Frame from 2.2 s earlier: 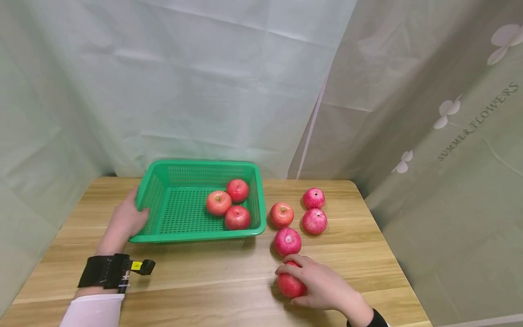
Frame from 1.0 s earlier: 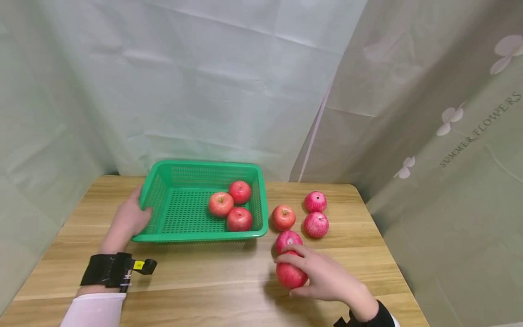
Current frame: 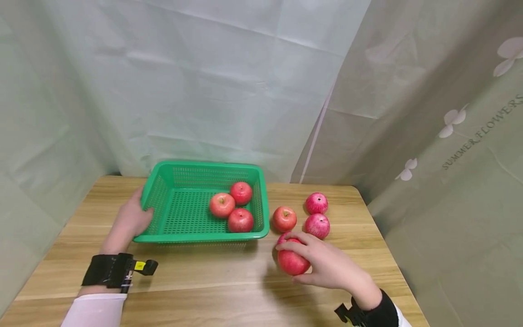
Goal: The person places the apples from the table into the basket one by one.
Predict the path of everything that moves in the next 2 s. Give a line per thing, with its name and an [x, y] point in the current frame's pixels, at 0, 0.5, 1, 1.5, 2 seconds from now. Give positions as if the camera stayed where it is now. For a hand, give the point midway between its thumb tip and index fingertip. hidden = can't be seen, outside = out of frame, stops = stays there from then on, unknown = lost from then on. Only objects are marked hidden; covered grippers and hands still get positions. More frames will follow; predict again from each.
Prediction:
red apple: [293, 258] [287, 251] [278, 241] [265, 225] [252, 207]
right hand: [276, 266] [267, 261] [260, 250] [247, 233] [237, 215]

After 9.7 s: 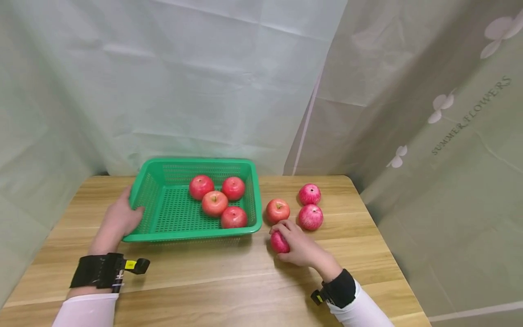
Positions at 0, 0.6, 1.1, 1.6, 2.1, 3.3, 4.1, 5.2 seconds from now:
dark pink apple: [282, 240] [282, 240] [282, 240] [283, 237] [285, 232] [229, 204] [200, 215] [196, 220]
right hand: [265, 246] [265, 246] [264, 246] [265, 242] [267, 237] [211, 202] [178, 214] [175, 220]

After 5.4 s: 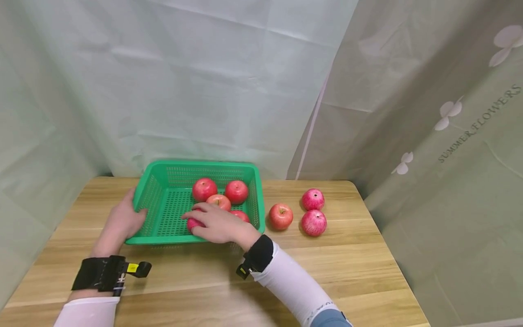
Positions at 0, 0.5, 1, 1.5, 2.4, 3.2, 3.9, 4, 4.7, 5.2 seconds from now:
right hand: [177, 223] [178, 225] [176, 224] [175, 223] [175, 224] [190, 221] [257, 199] [266, 197] [296, 211] [300, 219]

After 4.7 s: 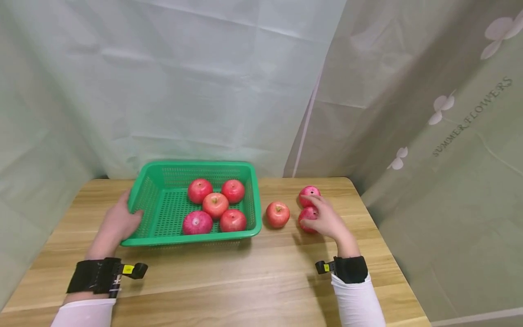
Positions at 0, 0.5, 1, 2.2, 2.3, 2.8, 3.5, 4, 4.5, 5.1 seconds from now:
pink streaked apple: [309, 219] [310, 219] [309, 220] [308, 219] [309, 219] [309, 219] [314, 218] [313, 215] [313, 209] [311, 201]
right hand: [293, 209] [297, 217] [295, 219] [292, 219] [293, 219] [293, 219] [299, 218] [299, 214] [298, 207] [297, 200]

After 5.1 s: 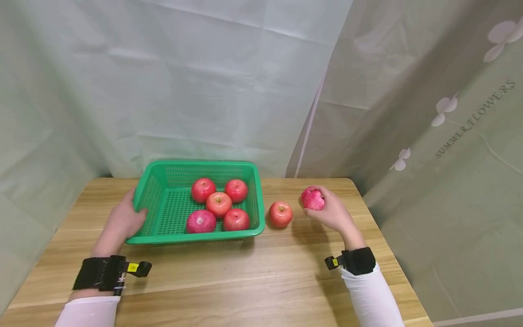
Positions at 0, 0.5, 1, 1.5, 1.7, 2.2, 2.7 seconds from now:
pink streaked apple: [315, 201] [303, 191] [291, 189] [272, 189] [261, 190] [229, 195] [202, 193]
right hand: [300, 200] [288, 190] [275, 188] [256, 190] [245, 189] [212, 195] [187, 195]

